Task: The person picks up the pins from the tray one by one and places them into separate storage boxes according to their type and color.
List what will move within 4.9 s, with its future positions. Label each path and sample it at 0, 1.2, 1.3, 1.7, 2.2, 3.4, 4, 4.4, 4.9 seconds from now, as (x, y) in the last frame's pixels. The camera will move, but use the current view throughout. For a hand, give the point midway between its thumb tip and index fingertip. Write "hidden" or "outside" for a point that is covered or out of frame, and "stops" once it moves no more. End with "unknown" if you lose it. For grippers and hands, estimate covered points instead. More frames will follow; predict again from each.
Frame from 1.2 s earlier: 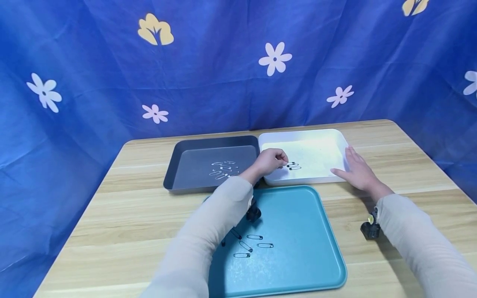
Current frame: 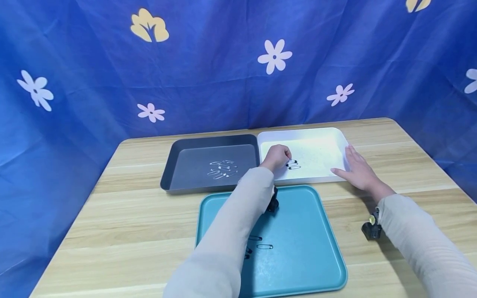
black safety pin: (235, 236) (235, 236) (235, 236) (235, 236) (235, 236) (235, 236) (237, 236) (241, 224) (256, 195)
left hand: (275, 159) (275, 167) (273, 169) (262, 178) (241, 198) (222, 235) (219, 236) (223, 224) (238, 194)

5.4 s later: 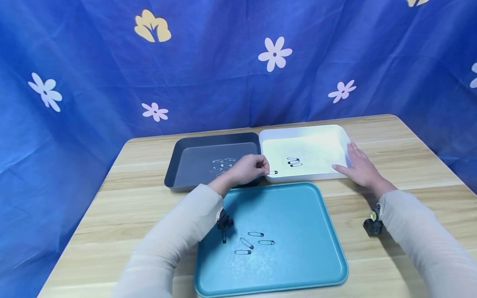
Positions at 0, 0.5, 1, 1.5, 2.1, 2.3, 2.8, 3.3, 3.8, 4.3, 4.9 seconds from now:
black safety pin: (273, 172) (284, 163) (294, 156) (291, 155) stops
left hand: (256, 172) (267, 163) (276, 157) (274, 155) (273, 154) (274, 156) (265, 167) (243, 190) (220, 217) (212, 232) (210, 237)

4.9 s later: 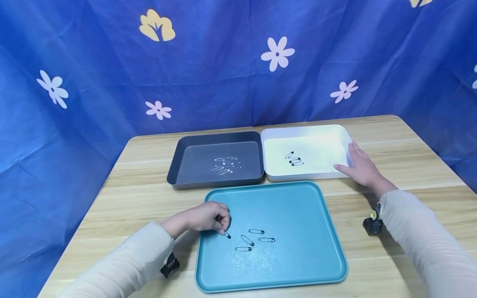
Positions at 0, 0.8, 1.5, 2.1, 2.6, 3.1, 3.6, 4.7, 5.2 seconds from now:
black safety pin: (226, 234) (247, 197) (289, 166) (302, 159) stops
left hand: (211, 234) (232, 196) (272, 165) (288, 158) (290, 157) (290, 156) (287, 154) (260, 185) (247, 215)

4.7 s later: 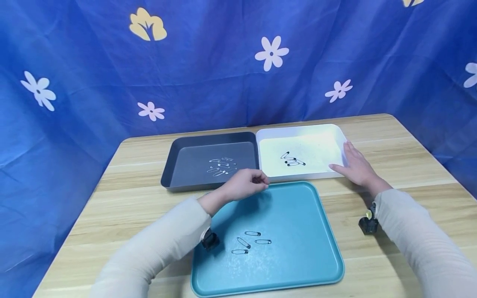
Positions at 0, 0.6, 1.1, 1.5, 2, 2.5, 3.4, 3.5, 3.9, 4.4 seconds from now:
black safety pin: (253, 233) (253, 233) (253, 233) (254, 235) (258, 226) (273, 191) (290, 153) (291, 153) (290, 155) (290, 157)
left hand: (256, 187) (243, 218) (240, 230) (238, 235) (241, 224) (255, 192) (275, 156) (276, 156) (275, 157) (272, 154)

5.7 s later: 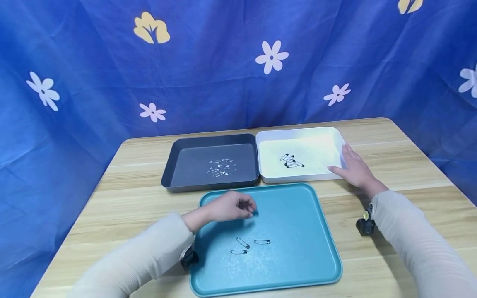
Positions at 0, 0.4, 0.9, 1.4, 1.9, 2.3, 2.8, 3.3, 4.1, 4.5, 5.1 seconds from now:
black safety pin: (243, 243) (243, 243) (243, 242) (244, 242) (258, 207) (273, 171) (283, 157) stops
left hand: (241, 214) (232, 232) (228, 243) (227, 240) (241, 207) (257, 172) (266, 157) (269, 157) (270, 156) (269, 159) (259, 188)

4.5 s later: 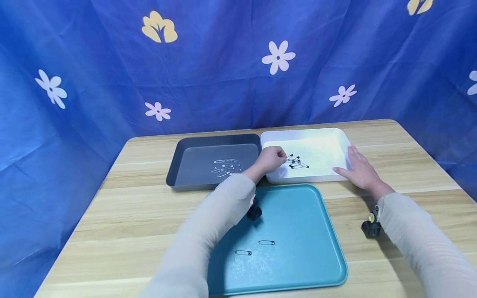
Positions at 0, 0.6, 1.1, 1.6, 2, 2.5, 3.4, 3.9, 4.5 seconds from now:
black safety pin: (267, 243) (267, 243) (267, 243) (267, 243) (267, 243) (268, 242) (268, 218) (276, 185) (283, 161)
left hand: (274, 160) (264, 188) (254, 224) (252, 239) (250, 242) (251, 241) (250, 220) (259, 188) (266, 162)

